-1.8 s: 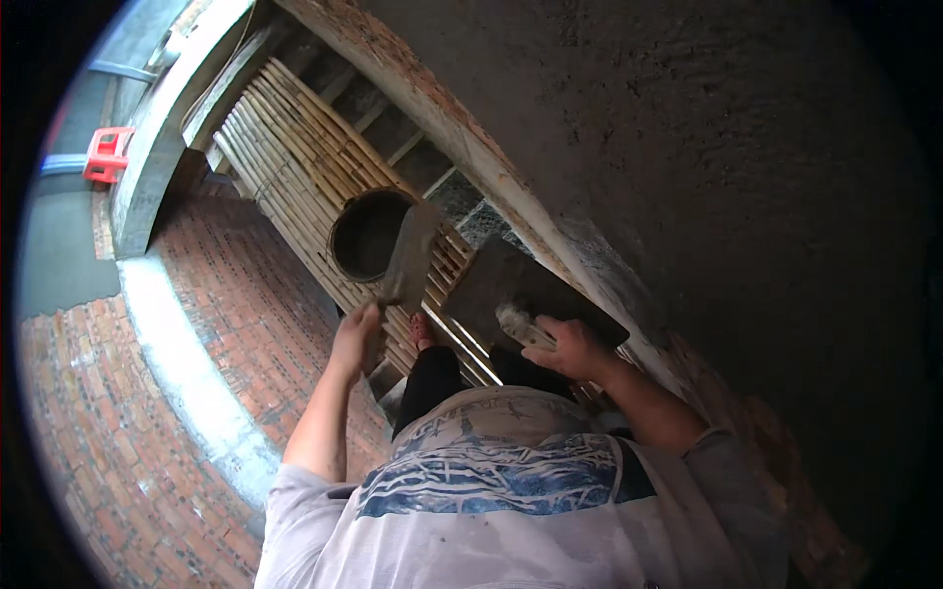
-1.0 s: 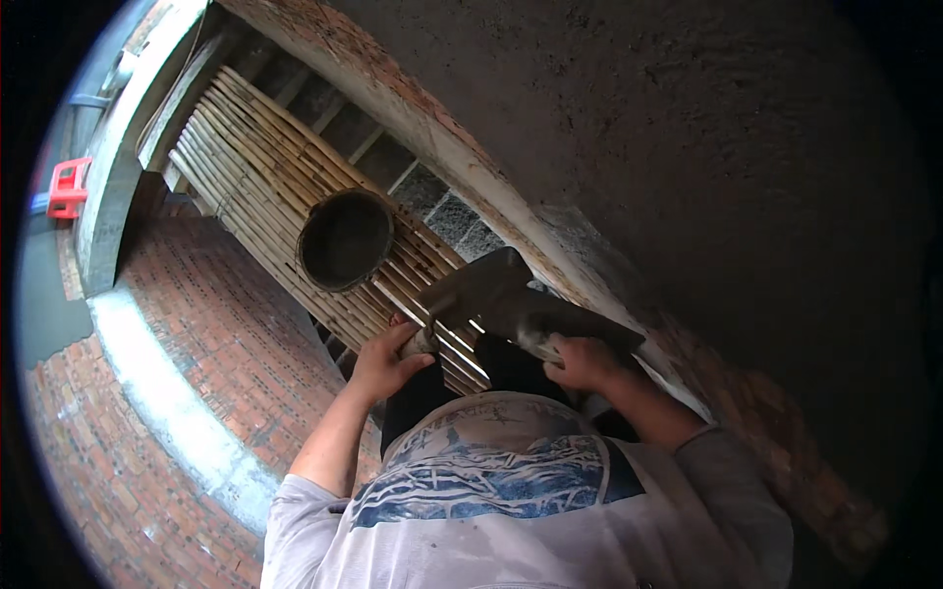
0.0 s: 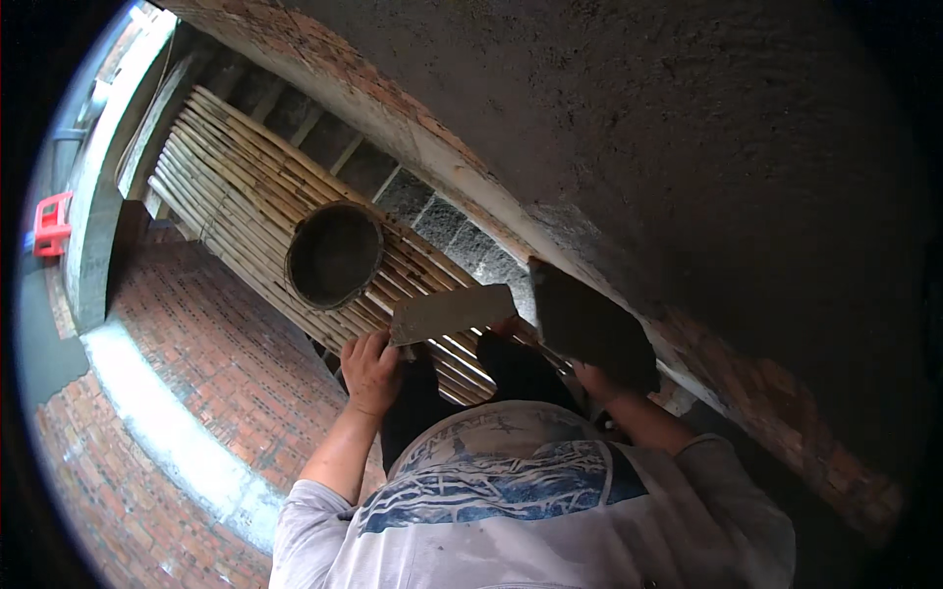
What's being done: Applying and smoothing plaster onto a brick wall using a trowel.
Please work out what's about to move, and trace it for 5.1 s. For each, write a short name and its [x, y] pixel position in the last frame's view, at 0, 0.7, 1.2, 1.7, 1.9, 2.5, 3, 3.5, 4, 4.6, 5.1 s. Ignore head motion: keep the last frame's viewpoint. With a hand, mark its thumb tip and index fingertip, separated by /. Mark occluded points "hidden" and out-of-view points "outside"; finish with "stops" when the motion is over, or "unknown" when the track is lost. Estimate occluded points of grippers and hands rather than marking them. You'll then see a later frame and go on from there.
narrow metal hand trowel: [443, 317] [381, 322] [396, 294] [420, 273] [427, 266] [437, 249] [439, 257] [444, 252] [454, 258] [465, 258] [470, 252]
wide rectangular plastering float: [592, 327] [569, 281] [559, 270] [561, 243] [571, 238] [525, 235] [515, 234] [576, 286] [536, 242] [591, 253] [567, 251]
left hand: [397, 354]/[395, 342] [371, 374]/[363, 357] [390, 342]/[378, 316] [411, 312]/[405, 298] [414, 303]/[409, 291] [426, 279]/[422, 268] [430, 283]/[427, 273] [434, 279]/[431, 269] [442, 286]/[439, 275] [450, 285]/[448, 275] [452, 282]/[449, 270]
right hand: [568, 351]/[573, 326] [550, 313]/[565, 298] [544, 301]/[559, 284] [546, 274]/[561, 259] [557, 269]/[573, 254] [513, 259]/[525, 252] [504, 251]/[514, 245] [562, 302]/[575, 296] [526, 257]/[535, 252] [575, 273]/[590, 267] [556, 277]/[567, 270]

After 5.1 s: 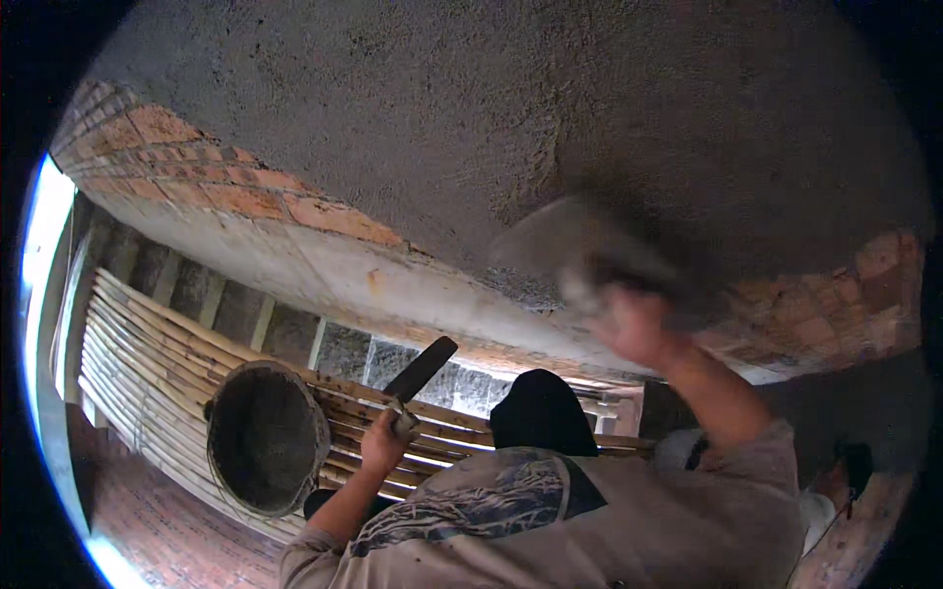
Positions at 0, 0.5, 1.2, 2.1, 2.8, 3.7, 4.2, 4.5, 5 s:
narrow metal hand trowel: [415, 377] [402, 395] [407, 390] [445, 373] [432, 379] [476, 376] [492, 358] [476, 369] [520, 371]
wide rectangular plastering float: [586, 265] [590, 199] [657, 157] [858, 252] [770, 31] [721, 98] [911, 247] hidden [824, 49]
left hand: [410, 438]/[396, 420] [400, 454]/[386, 437] [406, 455]/[392, 439] [439, 447]/[422, 428] [433, 459]/[409, 441] [468, 458]/[450, 442] [476, 437]/[459, 418] [463, 446]/[446, 429] [508, 457]/[486, 436]
right hand: [596, 326]/[607, 301] [595, 277]/[617, 252] [623, 263]/[647, 227] [839, 286]/[848, 262] [788, 151]/[800, 122] [741, 211]/[755, 185] [906, 263]/[907, 261] unknown

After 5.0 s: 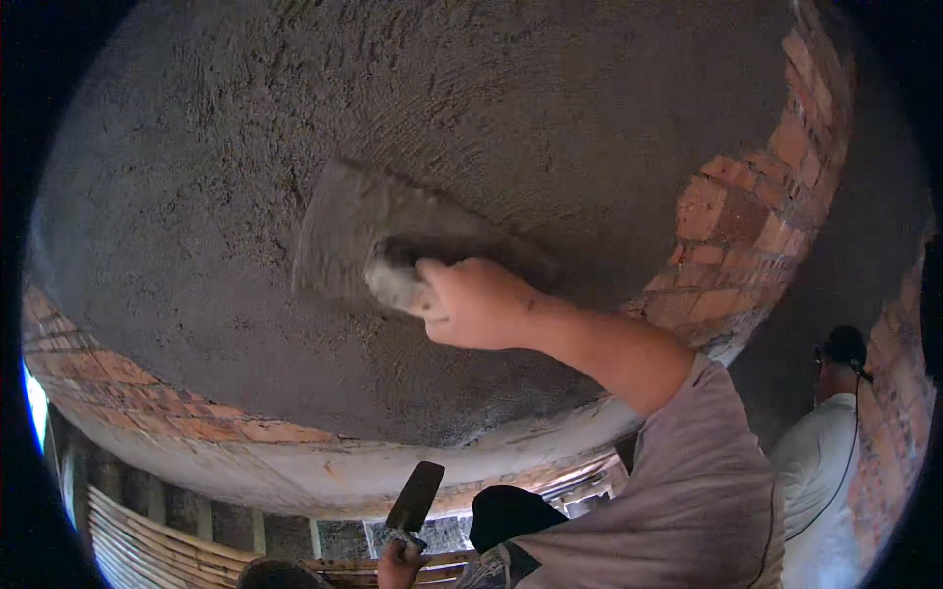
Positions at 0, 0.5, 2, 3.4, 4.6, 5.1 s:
narrow metal hand trowel: [413, 504] hidden [366, 570] [287, 555] [262, 513] [278, 524]
wide rectangular plastering float: [405, 247] [606, 185] [310, 522] [330, 519] [353, 501] [361, 424]
left hand: [428, 558]/[410, 550] [411, 569]/[395, 562] [378, 581]/[366, 572] outside [290, 578]/[274, 561] [290, 571]/[273, 557]
right hand: [437, 314]/[444, 287] [609, 232]/[617, 207] [351, 542]/[342, 529] [344, 550]/[338, 538] [384, 533]/[383, 519] [378, 477]/[388, 463]

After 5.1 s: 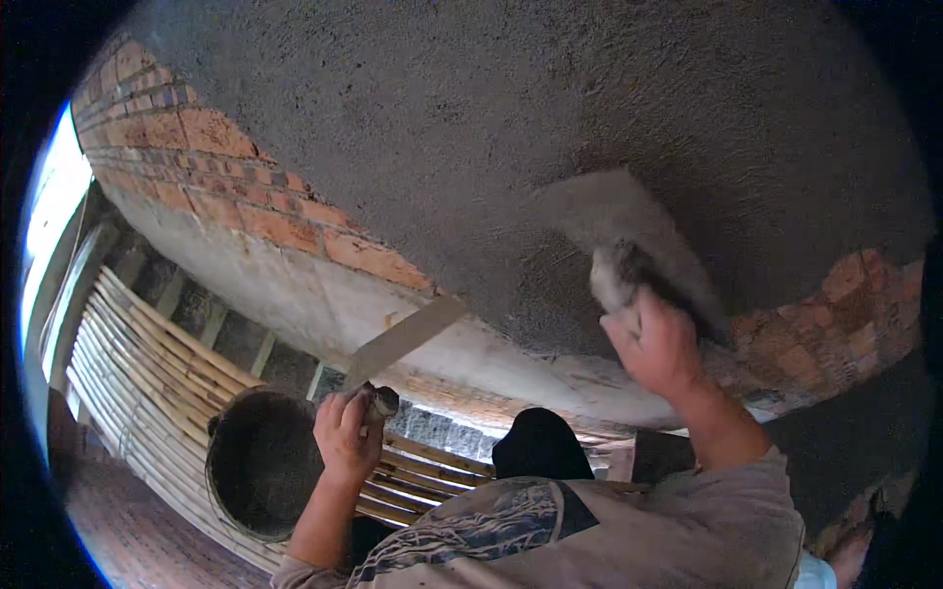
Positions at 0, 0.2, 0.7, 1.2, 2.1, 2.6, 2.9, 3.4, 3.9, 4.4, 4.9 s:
narrow metal hand trowel: [398, 346] [397, 348] [401, 343] [409, 348] [417, 352] [431, 355] [436, 355] [373, 377] [362, 384] [366, 388] [389, 383]
wide rectangular plastering float: [631, 258] [641, 239] [680, 194] [680, 187] [729, 124] [675, 198] [805, 94] [478, 350] [410, 409] [354, 431] [378, 431]
left hand: [376, 418]/[367, 392] [388, 426]/[377, 399] [399, 432]/[384, 405] [411, 439]/[397, 414] [424, 444]/[409, 422] [433, 449]/[418, 424] [441, 448]/[426, 423] [403, 464]/[401, 443] [417, 458]/[413, 436] [426, 454]/[412, 428] [441, 463]/[429, 435]
right hand: [617, 326]/[633, 316] [637, 302]/[650, 286] [690, 266]/[704, 255] [677, 258]/[684, 240] [734, 185]/[730, 182] [681, 261]/[700, 253] [804, 103]/[793, 106] [480, 388]/[496, 377] [420, 452]/[409, 424] [422, 467]/[400, 435] [440, 459]/[424, 422]

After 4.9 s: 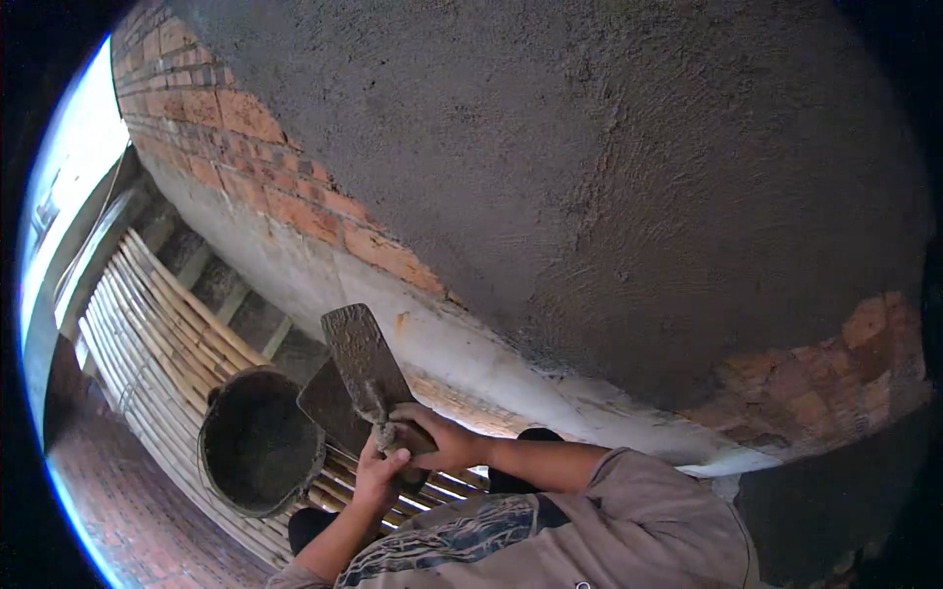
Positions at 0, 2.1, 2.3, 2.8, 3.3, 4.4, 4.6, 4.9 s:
narrow metal hand trowel: [368, 371] [342, 337] [322, 342] [267, 381] [351, 350] [252, 390] [233, 399] [233, 419]
wide rectangular plastering float: [351, 417] [511, 131] [435, 344] [600, 222] [646, 128] [538, 33] [411, 349] [406, 392]
left hand: [406, 458]/[401, 430] [373, 455]/[384, 419] [375, 468]/[376, 430] [326, 469]/[305, 432] [378, 449]/[369, 418] [289, 467]/[282, 446] [258, 467]/[257, 452] [252, 477]/[255, 469]
right hand: [408, 455]/[399, 416] [540, 268]/[547, 239] [424, 392]/[441, 372] [578, 322]/[605, 282] [602, 194]/[630, 184] [487, 165]/[524, 112] [406, 411]/[415, 391] [407, 442]/[414, 423]

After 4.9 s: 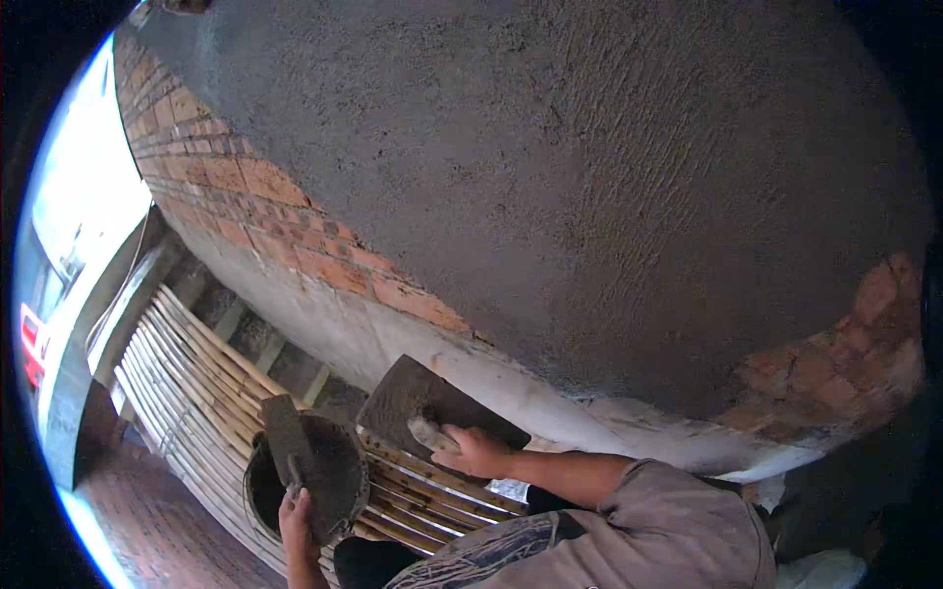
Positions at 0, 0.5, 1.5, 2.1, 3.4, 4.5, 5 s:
narrow metal hand trowel: [289, 448] [274, 499] [285, 512] [259, 471] [444, 409] [469, 387] [415, 390]
wide rectangular plastering float: [435, 418] [414, 460] [375, 491] [360, 448] [605, 187] [688, 98] [541, 361]
left hand: [305, 495]/[308, 489] [282, 528]/[282, 532] [276, 502]/[283, 513] [269, 505]/[272, 503] [428, 472]/[414, 452] [451, 452]/[446, 443] [416, 475]/[418, 466]
right hand: [437, 458]/[443, 443] [420, 484]/[423, 469] [382, 511]/[389, 506] [373, 485]/[378, 476] [629, 276]/[649, 253] [721, 207]/[739, 169] [550, 426]/[561, 400]

